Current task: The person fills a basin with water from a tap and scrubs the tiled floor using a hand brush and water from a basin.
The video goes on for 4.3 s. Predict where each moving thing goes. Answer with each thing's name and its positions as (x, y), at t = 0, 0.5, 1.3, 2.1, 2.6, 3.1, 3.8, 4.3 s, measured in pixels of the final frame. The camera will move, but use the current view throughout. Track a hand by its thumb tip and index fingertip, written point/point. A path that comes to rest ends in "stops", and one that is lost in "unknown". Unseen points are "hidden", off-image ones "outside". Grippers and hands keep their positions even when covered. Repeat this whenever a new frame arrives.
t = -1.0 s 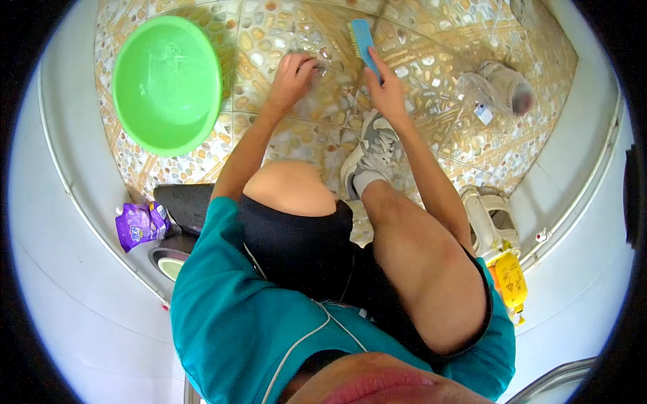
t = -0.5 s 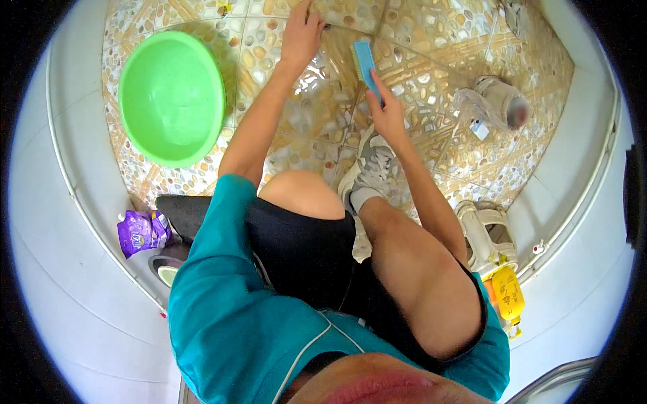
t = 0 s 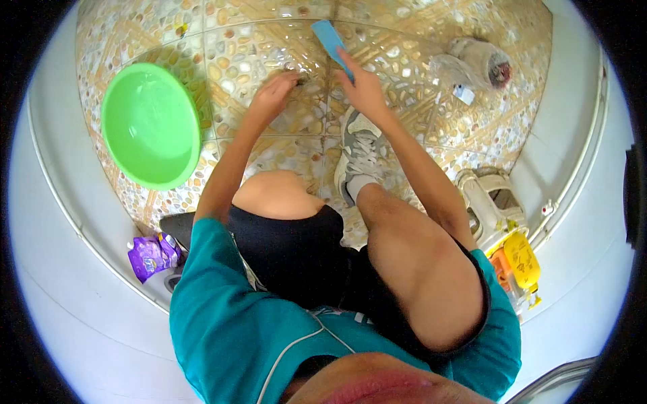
small dark clump of debris: (299, 82) hidden hidden (428, 56) (410, 76) (401, 84) (384, 79) hidden
small white paper scrap: (463, 94) (463, 94) (463, 94) (463, 94) (463, 94) (426, 91) (376, 87) (353, 82)
left hand: (289, 88)/(295, 77) (382, 56)/(387, 63) (457, 34)/(458, 41) (427, 60)/(427, 49) (413, 67)/(416, 70) (404, 74)/(407, 81) (384, 73)/(387, 78) (356, 63)/(359, 67)
right hand: (339, 75)/(341, 50) (391, 99)/(399, 77) (497, 79)/(499, 75) (453, 94)/(456, 93) (432, 89)/(437, 83) (428, 101)/(432, 95) (396, 107)/(413, 96) (386, 96)/(385, 88)

